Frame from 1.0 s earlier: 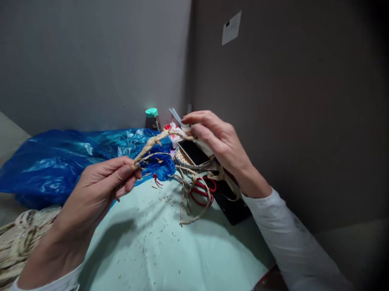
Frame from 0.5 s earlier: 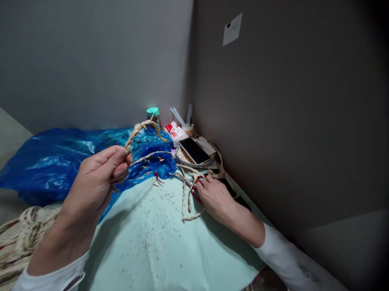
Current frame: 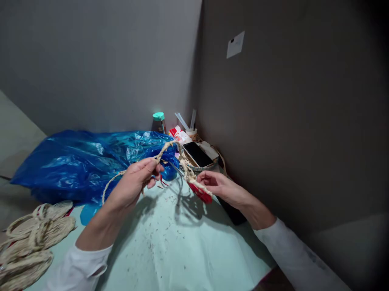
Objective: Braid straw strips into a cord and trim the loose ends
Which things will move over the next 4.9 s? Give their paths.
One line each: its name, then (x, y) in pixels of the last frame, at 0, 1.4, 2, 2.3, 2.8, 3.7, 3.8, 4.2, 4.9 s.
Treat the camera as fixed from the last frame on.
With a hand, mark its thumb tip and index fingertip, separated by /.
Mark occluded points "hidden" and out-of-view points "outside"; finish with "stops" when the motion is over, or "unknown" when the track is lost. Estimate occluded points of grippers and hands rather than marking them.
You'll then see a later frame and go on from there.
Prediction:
braided straw cord: (167, 146) (184, 157) (179, 152) (159, 144) (159, 141) (173, 139) (173, 147) (168, 148) (175, 150)
red-handled scissors: (191, 184) (167, 184) (182, 181) (191, 177) (195, 174) (195, 177) (195, 176) (194, 180) (194, 169)
left hand: (160, 160)/(160, 172) (163, 168)/(167, 184) (166, 168)/(169, 183) (139, 168)/(149, 163) (134, 176)/(146, 153) (140, 167)/(145, 147) (143, 165)/(149, 151) (158, 161)/(153, 159) (164, 169)/(165, 157)
right hand: (197, 190)/(196, 187) (188, 180)/(171, 177) (177, 200)/(168, 182) (186, 180)/(183, 172) (200, 177)/(195, 160) (200, 180)/(186, 184) (200, 180)/(186, 183) (189, 183)/(188, 172) (199, 177)/(193, 161)

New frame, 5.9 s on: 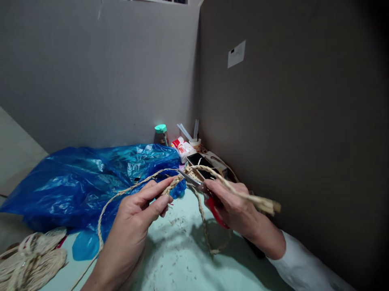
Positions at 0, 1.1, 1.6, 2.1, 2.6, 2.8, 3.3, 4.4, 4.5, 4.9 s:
braided straw cord: (184, 174) (202, 194) (177, 180) (171, 177) (177, 175) (180, 176) (177, 179) (176, 189) (176, 188) (192, 189)
red-handled scissors: (207, 194) (216, 185) (209, 191) (206, 192) (203, 191) (204, 192) (206, 190) (201, 198) (201, 197) (223, 176)
left hand: (173, 192)/(174, 178) (197, 207)/(200, 201) (175, 186)/(179, 186) (168, 184)/(173, 177) (176, 191)/(173, 181) (179, 192)/(175, 182) (176, 192)/(173, 182) (179, 198)/(178, 188) (178, 197)/(177, 186) (189, 198)/(189, 190)
right hand: (211, 194)/(202, 190) (202, 185)/(214, 194) (201, 197)/(205, 182) (210, 196)/(203, 180) (210, 197)/(200, 179) (211, 198)/(200, 183) (214, 195)/(203, 185) (209, 199)/(201, 196) (207, 199)/(200, 197) (208, 179)/(209, 175)

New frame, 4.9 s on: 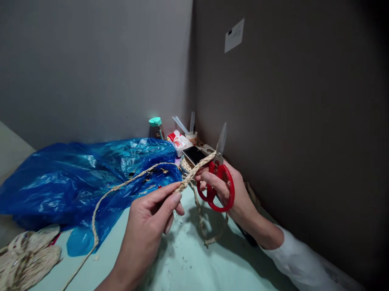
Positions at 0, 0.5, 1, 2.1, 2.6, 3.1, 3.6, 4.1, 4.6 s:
braided straw cord: (185, 183) (197, 195) (190, 207) (180, 206) (179, 196) (161, 198) (165, 199) (174, 197) (184, 209)
red-handled scissors: (217, 168) (220, 169) (208, 180) (197, 188) (206, 177) (192, 187) (195, 188) (211, 171) (210, 175)
left hand: (181, 192)/(183, 184) (184, 196)/(189, 188) (190, 199)/(188, 203) (185, 197)/(181, 194) (182, 191)/(184, 193) (166, 181)/(169, 179) (174, 186)/(182, 197) (180, 194)/(184, 186) (192, 197)/(194, 204)
right hand: (202, 172)/(203, 167) (201, 176)/(205, 169) (191, 190)/(195, 183) (182, 208)/(188, 181) (191, 190)/(198, 173) (188, 197)/(187, 178) (199, 190)/(192, 180) (195, 178)/(198, 171) (191, 188)/(198, 175)

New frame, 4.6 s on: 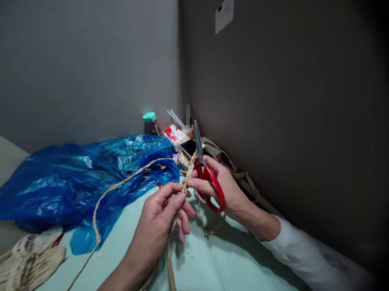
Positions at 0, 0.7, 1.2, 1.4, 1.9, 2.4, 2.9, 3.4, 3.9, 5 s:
braided straw cord: (180, 204) (180, 214) (186, 221) (175, 224) (83, 230) (82, 248) (98, 238) (108, 214) (111, 185) (122, 181)
red-handled scissors: (204, 168) (203, 166) (202, 170) (201, 171) (186, 213) (182, 225) stops
left hand: (188, 191)/(190, 198) (192, 192)/(191, 203) (188, 187)/(191, 191) (189, 188)/(191, 194) (99, 162)/(100, 166) (103, 164)/(110, 171) (125, 176)/(136, 180) (123, 182)/(131, 187) (116, 190)/(119, 184) (128, 195)/(129, 186)
right hand: (185, 183)/(193, 169) (187, 178)/(192, 164) (186, 188)/(194, 167) (184, 190)/(192, 167) (189, 215)/(189, 212) (175, 211)/(174, 213) (113, 175)/(119, 173) (118, 175)/(125, 175) (114, 180)/(125, 187) (118, 175)/(129, 182)

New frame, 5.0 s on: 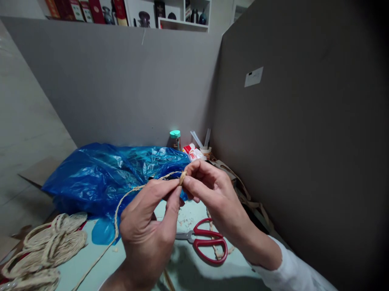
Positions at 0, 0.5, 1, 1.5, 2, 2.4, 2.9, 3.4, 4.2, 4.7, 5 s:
braided straw cord: (181, 182) (171, 212) (174, 217) (172, 221) (161, 217) (153, 220) (161, 220) (180, 181) (152, 228) (187, 179) (194, 177)
left hand: (179, 194)/(186, 186) (182, 181)/(178, 181) (185, 184)/(179, 181) (183, 183)/(175, 180) (175, 177)/(166, 178) (175, 179)/(168, 180) (176, 178)/(165, 169) (179, 183)/(171, 175) (179, 182)/(176, 185) (187, 183)/(192, 192) (191, 185)/(192, 195)
right hand: (181, 177)/(187, 184) (184, 182)/(185, 189) (180, 183)/(189, 189) (179, 181)/(184, 189) (179, 189)/(175, 198) (176, 184)/(170, 184) (177, 179)/(181, 183) (183, 183)/(180, 176) (182, 184)/(183, 187) (204, 159)/(211, 151) (214, 153)/(222, 146)

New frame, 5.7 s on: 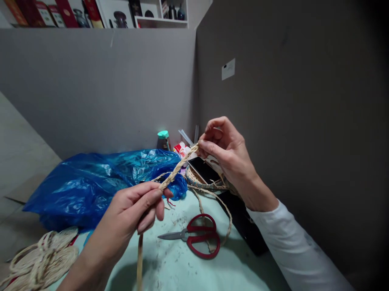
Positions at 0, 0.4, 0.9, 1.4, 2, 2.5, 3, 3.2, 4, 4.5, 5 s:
braided straw cord: (177, 169) (154, 175) (161, 175) (160, 172) (150, 188) (151, 189) (169, 189) (171, 193) (148, 187) (149, 184) (164, 186)
left hand: (164, 188)/(169, 200) (111, 214)/(116, 182) (110, 208)/(121, 179) (151, 197)/(155, 184) (153, 191)/(163, 175) (150, 183)/(157, 172) (165, 195)/(175, 200) (167, 202)/(177, 207) (153, 183)/(159, 174) (155, 183)/(158, 178) (164, 191)/(171, 181)
right hand: (200, 143)/(207, 134) (213, 155)/(199, 144) (218, 156)/(209, 154) (189, 170)/(182, 174) (159, 206)/(154, 221) (161, 198)/(157, 211) (185, 165)/(186, 170) (181, 169)/(185, 168) (151, 188)/(155, 189) (161, 182)/(159, 181) (170, 178)/(165, 175)

